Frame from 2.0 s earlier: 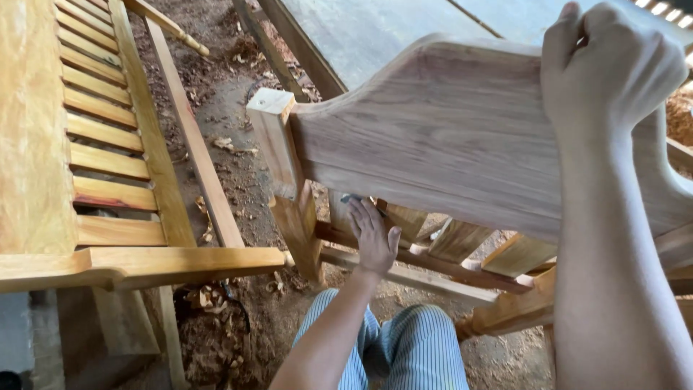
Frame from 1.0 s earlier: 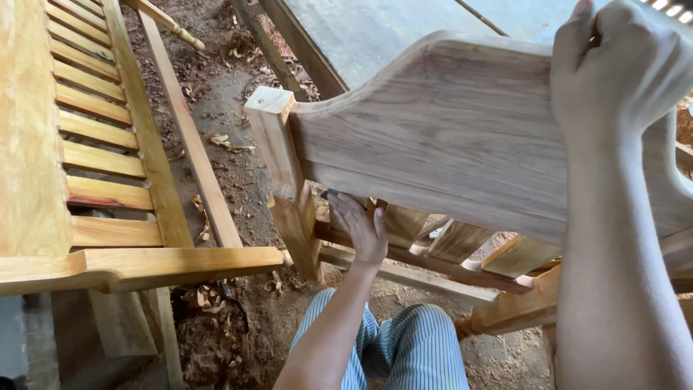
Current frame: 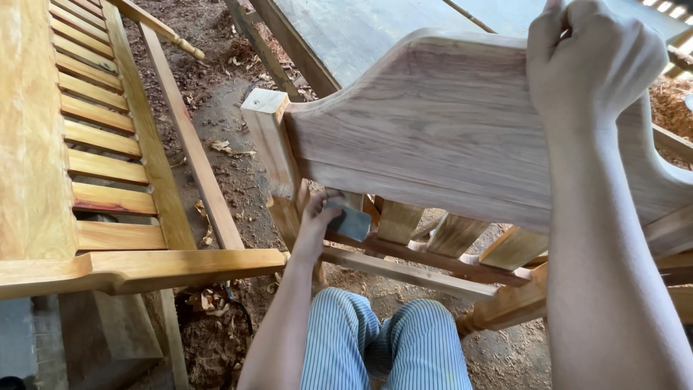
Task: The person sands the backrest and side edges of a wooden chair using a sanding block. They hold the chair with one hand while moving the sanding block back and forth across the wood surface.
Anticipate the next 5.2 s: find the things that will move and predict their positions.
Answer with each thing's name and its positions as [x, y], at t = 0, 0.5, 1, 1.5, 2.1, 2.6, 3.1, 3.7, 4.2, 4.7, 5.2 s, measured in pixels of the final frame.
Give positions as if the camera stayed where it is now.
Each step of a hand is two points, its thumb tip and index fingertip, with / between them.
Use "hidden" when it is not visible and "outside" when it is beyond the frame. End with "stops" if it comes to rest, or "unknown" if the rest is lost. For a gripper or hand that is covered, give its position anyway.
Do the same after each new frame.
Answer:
gray-green sanding block: [349, 222] [356, 213] [341, 202] [338, 202] [354, 203] [379, 212] [387, 232] [388, 210] [404, 215] [463, 248] [468, 229]
left hand: [340, 211]/[337, 196] [350, 206]/[343, 194] [330, 194]/[332, 192] [330, 197]/[333, 196] [339, 195]/[339, 194] [367, 206]/[368, 205] [375, 229]/[371, 226] [301, 155]/[270, 156] [299, 157]/[262, 156] stops
right hand: [571, 20]/[567, 64] [567, 20]/[562, 62] [573, 22]/[565, 58] [572, 24]/[564, 56] [576, 29]/[566, 52] [554, 21]/[561, 35] [395, 242]/[391, 238] [404, 206]/[400, 203] [421, 213]/[422, 208] [481, 247]/[477, 244] [485, 229]/[484, 224]

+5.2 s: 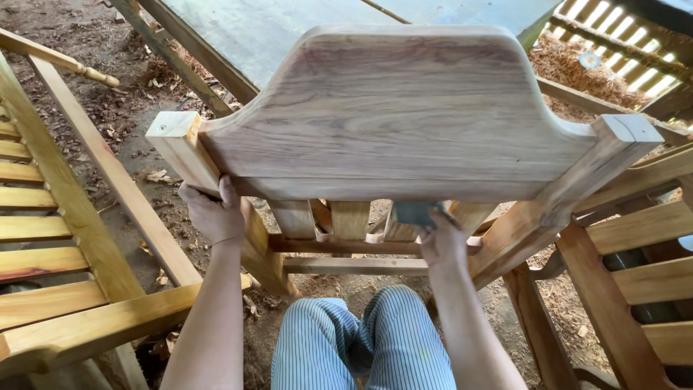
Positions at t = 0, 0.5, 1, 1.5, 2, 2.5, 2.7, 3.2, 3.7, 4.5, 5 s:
gray-green sanding block: [418, 212] [419, 211] [425, 209] [493, 226] [471, 215] [492, 236] [511, 257] [516, 240] [567, 219] [564, 222] [559, 226]
right hand: [433, 209]/[432, 204] [437, 207]/[437, 205] [441, 206]/[440, 202] [509, 221]/[507, 221] [487, 208]/[487, 205] [508, 230]/[512, 232] [525, 247]/[533, 249] [503, 233]/[509, 237] [553, 221]/[553, 214] [516, 231]/[545, 207] [511, 238]/[542, 215]

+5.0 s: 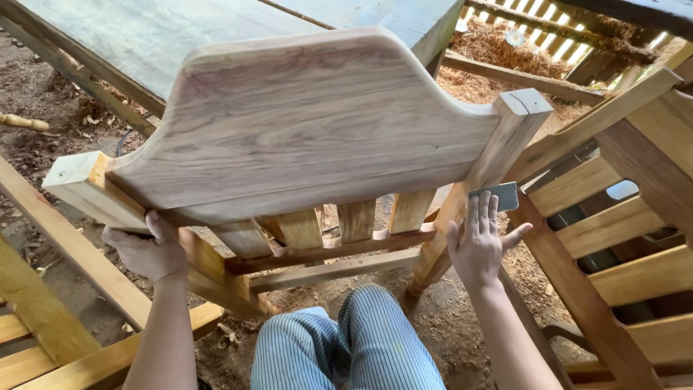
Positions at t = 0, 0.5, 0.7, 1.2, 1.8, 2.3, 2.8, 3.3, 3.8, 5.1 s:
gray-green sanding block: [494, 198] [500, 182] [541, 135] [531, 142] [534, 144] [509, 166] [498, 184] [513, 170] [528, 150] [538, 133]
left hand: [152, 211]/[113, 224] [149, 209]/[111, 225] [149, 208]/[112, 226] [146, 211]/[111, 228] [147, 212]/[108, 228] [149, 212]/[110, 227] [148, 210]/[112, 228] [149, 214]/[112, 228] [151, 214]/[112, 231] [148, 216]/[87, 220]
right hand: [456, 217]/[476, 191] [440, 206]/[484, 176] [454, 160]/[516, 135] [451, 165]/[507, 138] [456, 165]/[509, 134] [446, 194]/[488, 165] [441, 205]/[479, 176] [452, 195]/[492, 168] [459, 181]/[503, 152] [484, 151]/[510, 133]

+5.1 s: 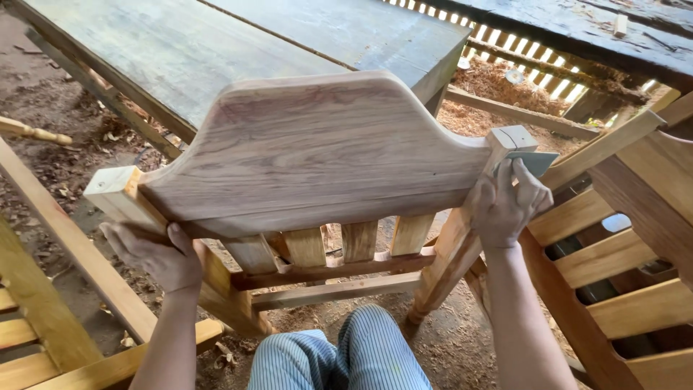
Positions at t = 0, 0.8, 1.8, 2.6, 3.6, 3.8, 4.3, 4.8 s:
gray-green sanding block: [531, 165] [388, 154] [437, 162] [296, 109] [255, 111] [377, 119] [292, 126] [239, 125]
left hand: [173, 223]/[120, 223] [207, 178]/[178, 154] [201, 180]/[173, 155] [198, 180]/[170, 155] [202, 181]/[174, 155] [201, 182]/[175, 156] [204, 181]/[178, 155] [207, 186]/[175, 163]
right hand: [482, 178]/[506, 163] [337, 161]/[355, 135] [382, 158]/[421, 138] [248, 146]/[265, 92] [218, 176]/[218, 119] [306, 154]/[319, 114] [243, 178]/[244, 133] [196, 203]/[184, 143]

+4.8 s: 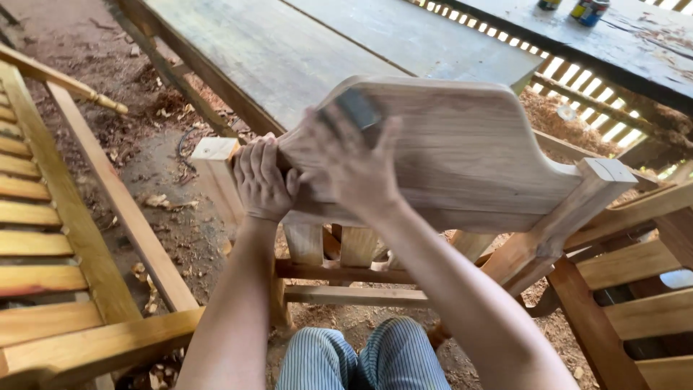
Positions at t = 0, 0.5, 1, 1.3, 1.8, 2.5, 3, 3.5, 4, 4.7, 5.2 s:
gray-green sanding block: [350, 113] [366, 96] [341, 106] [346, 114] [378, 138] [474, 153] [281, 126] [431, 158] [432, 174] [332, 172] [398, 171]
left hand: [294, 167]/[271, 140] [297, 168]/[264, 138] [296, 170]/[260, 149] [300, 172]/[261, 143] [299, 174]/[272, 140] [212, 106]/[231, 119] [194, 115]/[220, 137] [193, 116]/[218, 137] [187, 110]/[212, 132] stops
right hand: [292, 180]/[297, 122] [288, 154]/[300, 98] [268, 175]/[289, 121] [322, 156]/[303, 125] [335, 189]/[341, 143] [395, 187]/[416, 147] [263, 205]/[255, 156] [391, 218]/[390, 179] [397, 225]/[392, 191] [319, 223]/[312, 190] [329, 196]/[355, 172]

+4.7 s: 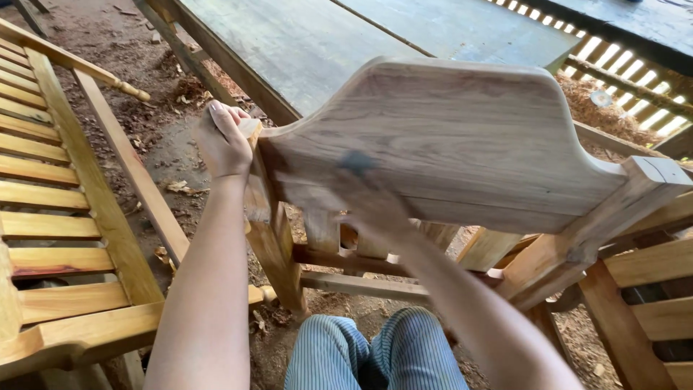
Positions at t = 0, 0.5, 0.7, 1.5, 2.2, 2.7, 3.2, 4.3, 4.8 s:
gray-green sanding block: [355, 164] [424, 164] [399, 149] [552, 159] [596, 169] [595, 160] [578, 145] [561, 123] [563, 95]
left hand: [212, 98]/[236, 121] [212, 101]/[237, 125] [215, 104]/[235, 127] [216, 101]/[235, 124] [213, 102]/[232, 125] [217, 100]/[234, 129] [213, 101]/[229, 128] [330, 101]/[313, 123] [331, 103]/[320, 111]
right hand: [340, 216]/[334, 182] [352, 188]/[380, 165] [350, 195]/[366, 151] [454, 166]/[495, 137] [538, 163]/[578, 140] [562, 165]/[577, 139] [557, 155]/[563, 133] [547, 149]/[548, 127] [536, 124]/[544, 117]

